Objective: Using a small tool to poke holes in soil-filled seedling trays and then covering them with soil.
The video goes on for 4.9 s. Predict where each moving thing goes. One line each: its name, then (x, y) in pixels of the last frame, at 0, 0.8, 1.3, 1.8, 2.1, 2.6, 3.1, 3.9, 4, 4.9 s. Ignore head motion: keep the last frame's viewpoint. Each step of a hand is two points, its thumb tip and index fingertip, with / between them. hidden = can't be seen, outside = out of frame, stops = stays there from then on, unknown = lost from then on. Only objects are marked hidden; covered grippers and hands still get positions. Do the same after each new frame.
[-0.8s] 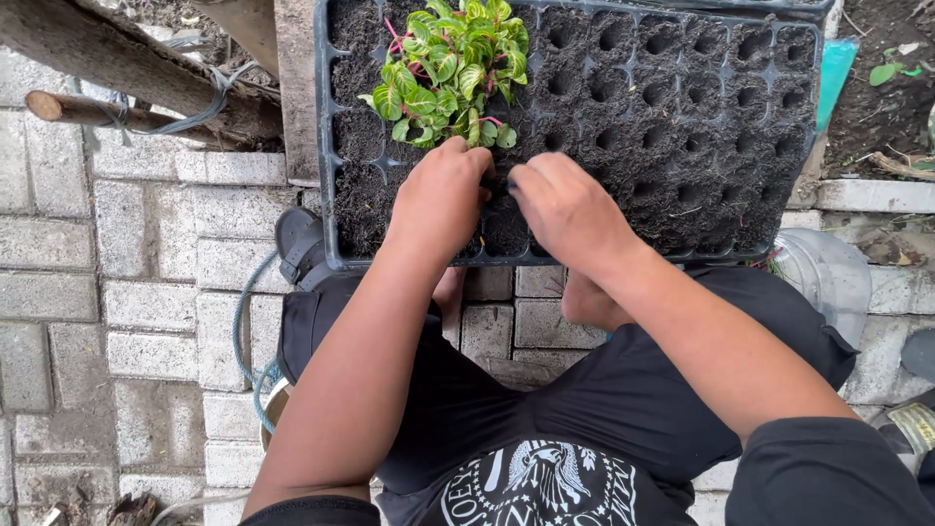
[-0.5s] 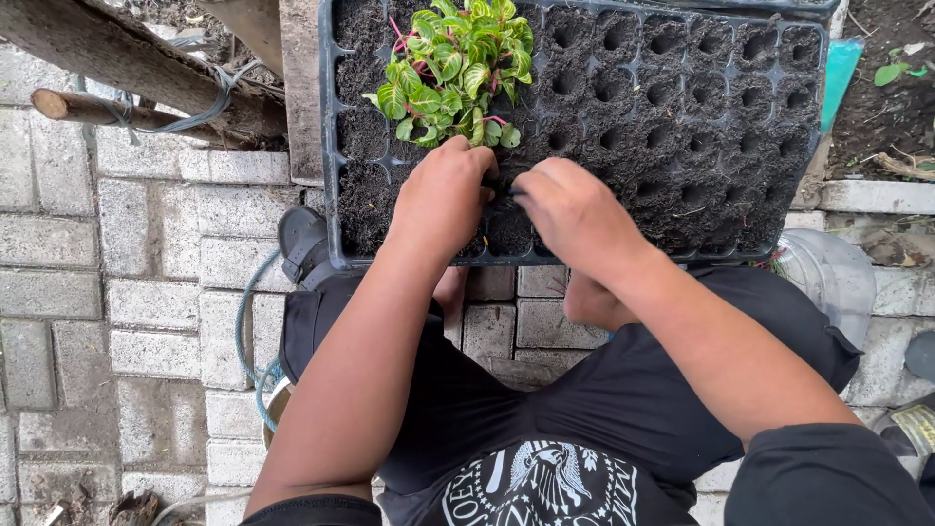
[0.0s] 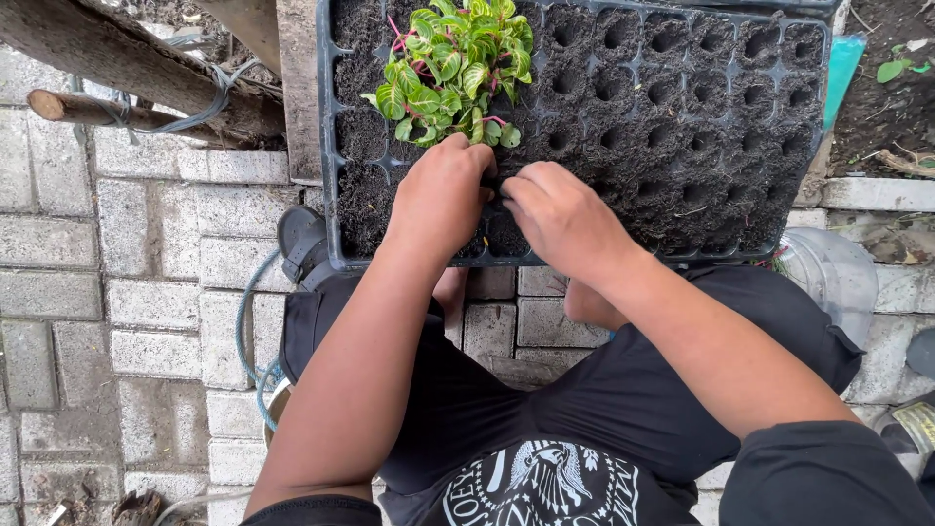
small blue-tipped poking tool: hidden hidden hidden hidden (527, 175) (549, 177) (554, 177) hidden hidden (576, 145)
left hand: (481, 196)/(479, 180) (477, 194)/(481, 181) (472, 192)/(480, 179) (472, 191)/(480, 179) (486, 189)/(489, 175) (497, 218)/(495, 190) (518, 223)/(493, 187) (489, 197)/(482, 196) (484, 203)/(474, 202) (511, 206)/(494, 194)
right hand: (510, 199)/(504, 189) (520, 170)/(518, 184) (502, 171)/(514, 182) (500, 171)/(523, 180) (530, 173)/(529, 171) (556, 182)/(550, 166) (554, 179)/(552, 166) (512, 171)/(517, 182) (508, 184)/(518, 193) (585, 155)/(590, 143)

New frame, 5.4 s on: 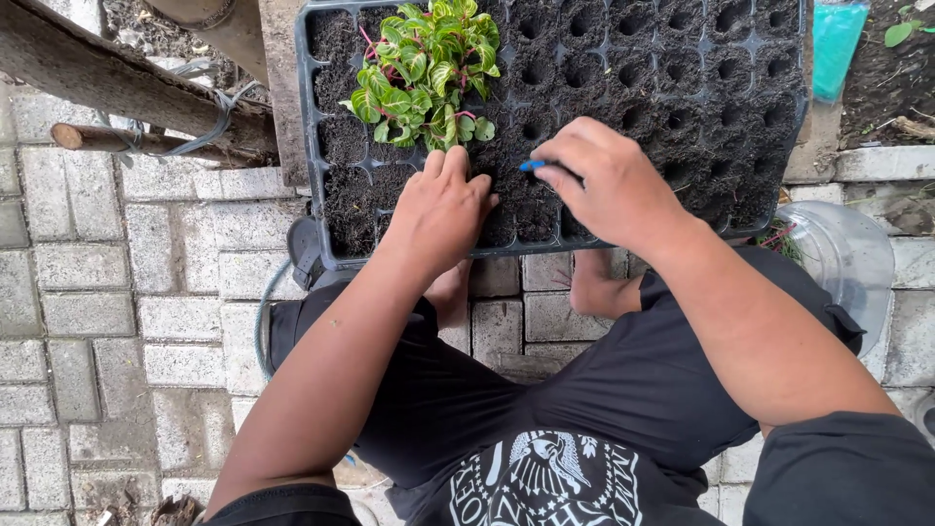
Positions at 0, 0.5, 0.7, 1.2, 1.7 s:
small blue-tipped poking tool: (539, 165) (589, 139) (605, 123) (570, 141) (495, 129)
left hand: (490, 198)/(473, 192) (495, 193)/(473, 194) (498, 194)/(473, 194) (478, 120)/(467, 117) (418, 112)/(418, 110)
right hand: (543, 174)/(542, 159) (596, 149)/(594, 131) (614, 133)/(613, 113) (578, 153)/(579, 134) (499, 134)/(494, 122)

